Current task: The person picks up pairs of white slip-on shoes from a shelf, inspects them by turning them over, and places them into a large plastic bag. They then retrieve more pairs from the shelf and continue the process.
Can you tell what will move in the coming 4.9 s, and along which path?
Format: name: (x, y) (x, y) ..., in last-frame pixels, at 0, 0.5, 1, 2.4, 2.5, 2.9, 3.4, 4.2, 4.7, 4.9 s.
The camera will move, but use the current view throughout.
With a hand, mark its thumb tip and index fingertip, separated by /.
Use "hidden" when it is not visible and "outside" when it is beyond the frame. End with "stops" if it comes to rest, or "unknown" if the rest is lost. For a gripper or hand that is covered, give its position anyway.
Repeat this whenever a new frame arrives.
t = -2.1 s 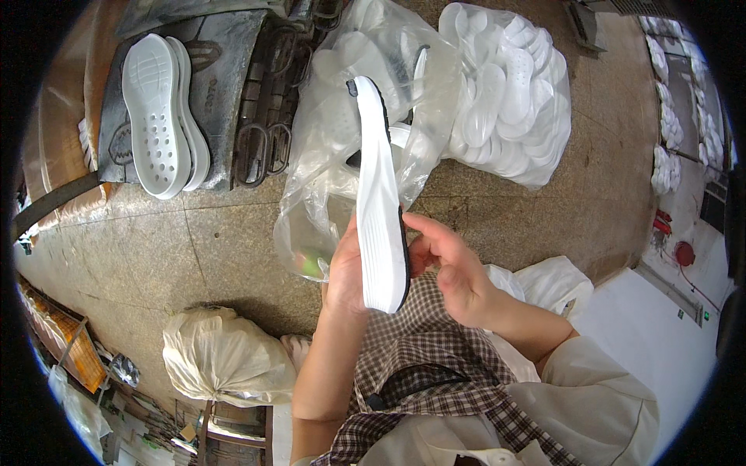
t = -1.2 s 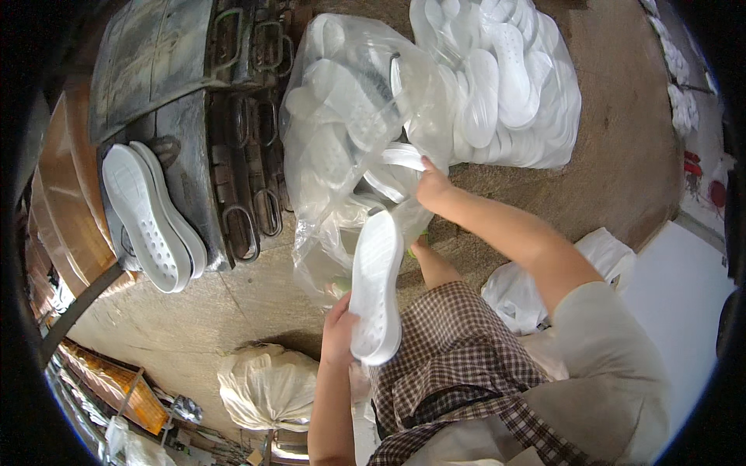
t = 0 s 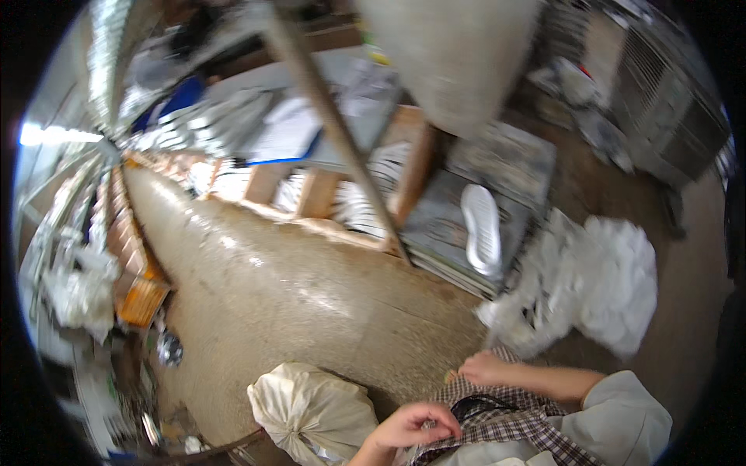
stack of three all-white soles: hidden hidden hidden hidden hidden (163, 112) (163, 112) (146, 127) (136, 137) (128, 158)
left hand: (446, 432)/(452, 429) (265, 411)/(262, 387) (152, 255)/(151, 243) (157, 243)/(158, 246) (153, 240)/(154, 242) (152, 238)/(153, 238) (143, 233)/(144, 235) (140, 214)/(141, 218) (135, 177)/(137, 176) (129, 165)/(133, 164)
right hand: (470, 376)/(466, 374) (375, 321)/(376, 319) (247, 270)/(249, 270) (157, 201)/(157, 201) (157, 199)/(159, 199) (148, 187)/(151, 188) (141, 150)/(142, 147) (170, 114)/(171, 113) (138, 141)/(141, 139) (127, 163)/(130, 157)

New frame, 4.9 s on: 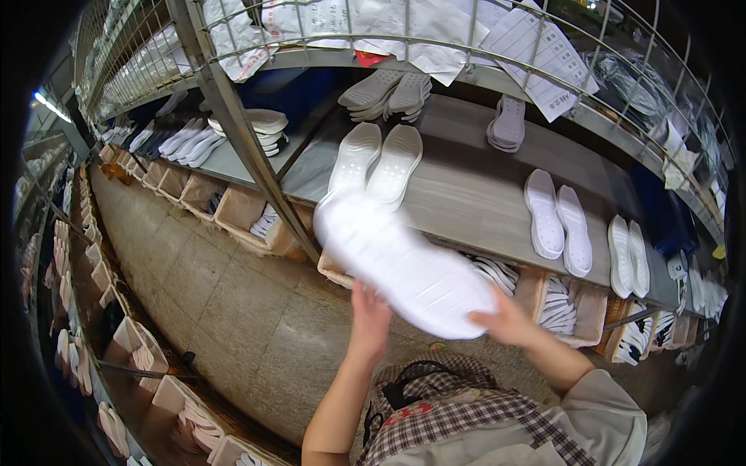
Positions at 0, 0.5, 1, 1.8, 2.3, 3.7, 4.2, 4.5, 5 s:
stack of three all-white soles: (402, 263) (298, 334) (300, 339) (313, 326) (311, 321) (335, 326) (334, 332) (337, 335) (331, 336)
left hand: (374, 298)/(372, 284) (286, 320)/(300, 291) (289, 324)/(302, 297) (289, 324)/(317, 299) (292, 320)/(311, 294) (324, 339)/(320, 308) (333, 359)/(313, 316) (339, 366)/(317, 319) (273, 371)/(302, 331)
right hand: (471, 320)/(466, 275) (387, 418)/(361, 341) (391, 410)/(357, 342) (376, 332)/(364, 327) (366, 329)/(356, 316) (383, 323)/(357, 315) (400, 365)/(377, 337) (408, 367)/(384, 339) (428, 303)/(383, 309)

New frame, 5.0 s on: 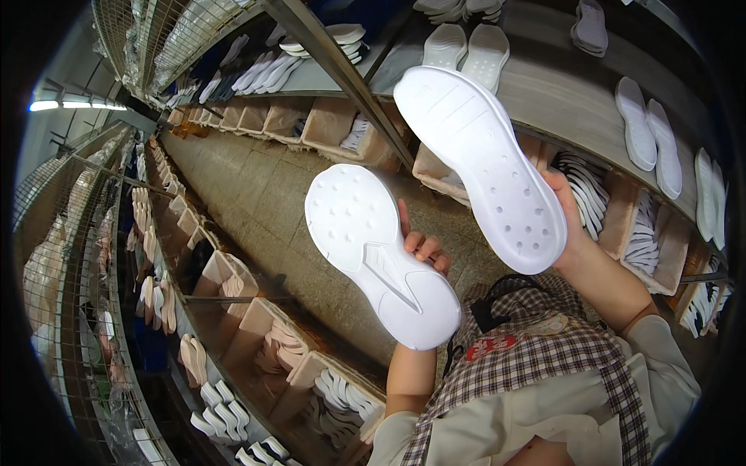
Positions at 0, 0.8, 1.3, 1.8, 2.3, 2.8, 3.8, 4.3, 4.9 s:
stack of three all-white soles: (437, 210) (428, 219) (461, 213) (497, 191) (690, 127) (678, 134) stops
stack of three all-white soles: (589, 28) (589, 28) (589, 28) (589, 28) (589, 28) (561, 57) (454, 165) (391, 230) (400, 233)
left hand: (373, 255)/(405, 211) (393, 229)/(417, 207) (471, 231)/(410, 209) (506, 219)/(454, 181) (505, 238)/(499, 218) (516, 235)/(509, 222) (447, 172)/(436, 165) (389, 226)/(407, 206) (382, 229)/(411, 207)
right hand: (535, 177)/(491, 181) (507, 227)/(474, 212) (488, 251)/(500, 185) (513, 239)/(522, 184) (691, 133)/(682, 133) (669, 91)/(667, 94) (522, 197)/(518, 148) (450, 247)/(419, 203) (442, 238)/(416, 203)

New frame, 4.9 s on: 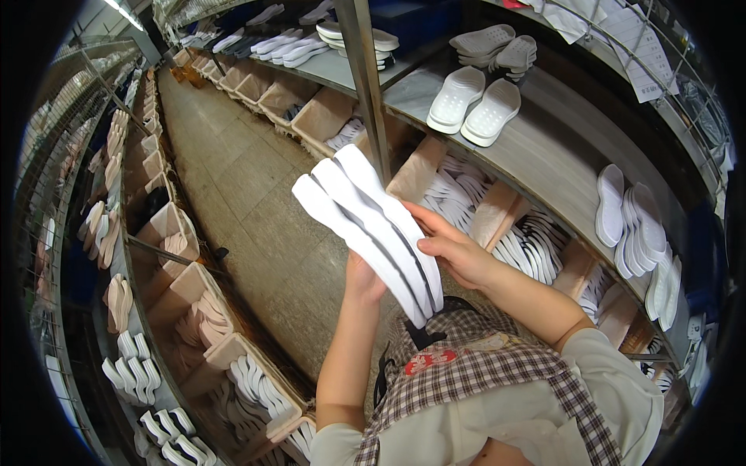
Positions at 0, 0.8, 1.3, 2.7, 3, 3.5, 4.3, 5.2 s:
stack of three all-white soles: (373, 233) (385, 221) (403, 225) (395, 219) (387, 225) (395, 224) (552, 197) (623, 202)
left hand: (359, 223)/(391, 212) (397, 241)/(389, 210) (401, 251)/(384, 217) (344, 248)/(373, 227) (365, 235)/(381, 226) (333, 236)/(378, 212) (474, 231)/(458, 205) (369, 278)/(370, 272)
right hand: (420, 244)/(401, 207) (422, 287)/(416, 219) (431, 293)/(431, 213) (477, 214)/(440, 207) (453, 238)/(425, 223) (478, 229)/(443, 224) (566, 205)/(536, 195) (633, 209)/(633, 197)

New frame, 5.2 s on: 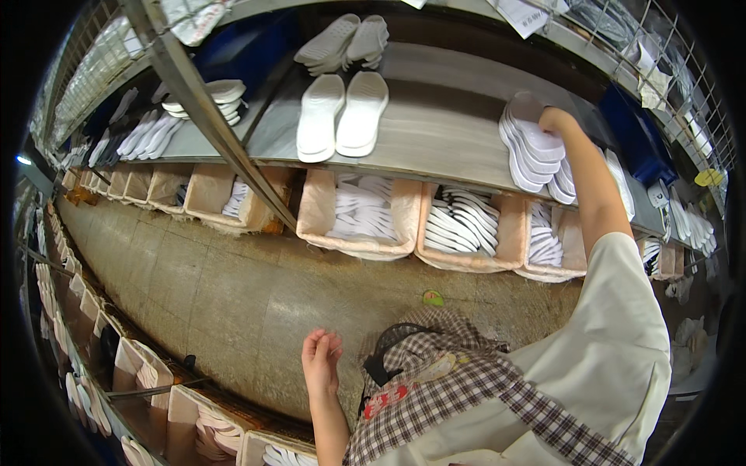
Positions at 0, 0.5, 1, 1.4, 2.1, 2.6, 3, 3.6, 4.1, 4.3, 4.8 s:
stack of white soles with black treads: (368, 41) (368, 41) (368, 41) (327, 92) (245, 237) (194, 255) (191, 254) (159, 253) (149, 247) (146, 242) (157, 263)
left hand: (323, 338)/(321, 332) (283, 341)/(281, 338) (244, 306)/(244, 305) (235, 281)/(236, 281) (201, 245)/(211, 233) (174, 252)/(185, 241) (170, 247)/(178, 237) (149, 250)/(159, 233) (139, 250)/(153, 229) (134, 245)/(146, 225) (137, 243)/(146, 227)
right hand: (546, 133)/(540, 121) (410, 92)/(409, 90) (390, 57)/(393, 63) (402, 37)/(392, 43) (260, 275)/(271, 241) (156, 229)/(163, 226) (157, 230)/(158, 223) (151, 244)/(160, 236) (146, 272)/(151, 235) (152, 272)/(155, 236) (169, 240)/(146, 221)

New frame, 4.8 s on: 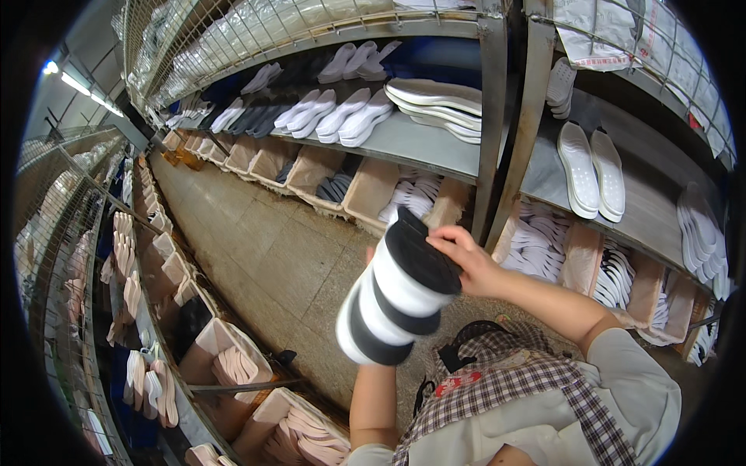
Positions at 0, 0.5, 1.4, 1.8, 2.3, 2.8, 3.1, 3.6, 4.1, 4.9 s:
stack of white soles with black treads: (396, 291) (404, 267) (395, 283) (390, 280) (406, 273) (500, 240) (626, 187) (624, 163) (623, 153) (623, 153)
left hand: (390, 266)/(405, 247) (389, 271)/(381, 254) (372, 286)/(391, 268) (364, 289)/(382, 266) (403, 274)/(411, 260) (496, 277)/(459, 227) (516, 273)/(510, 241) (504, 284)/(503, 272) (504, 284)/(503, 274) (464, 306)/(461, 303)
right hand: (444, 272)/(427, 243) (454, 285)/(441, 263) (464, 280)/(428, 276) (481, 282)/(442, 269) (460, 308)/(442, 278) (502, 300)/(531, 238) (640, 192)/(618, 188) (631, 154)/(616, 161) (625, 133)/(628, 140) (562, 101)/(567, 107)

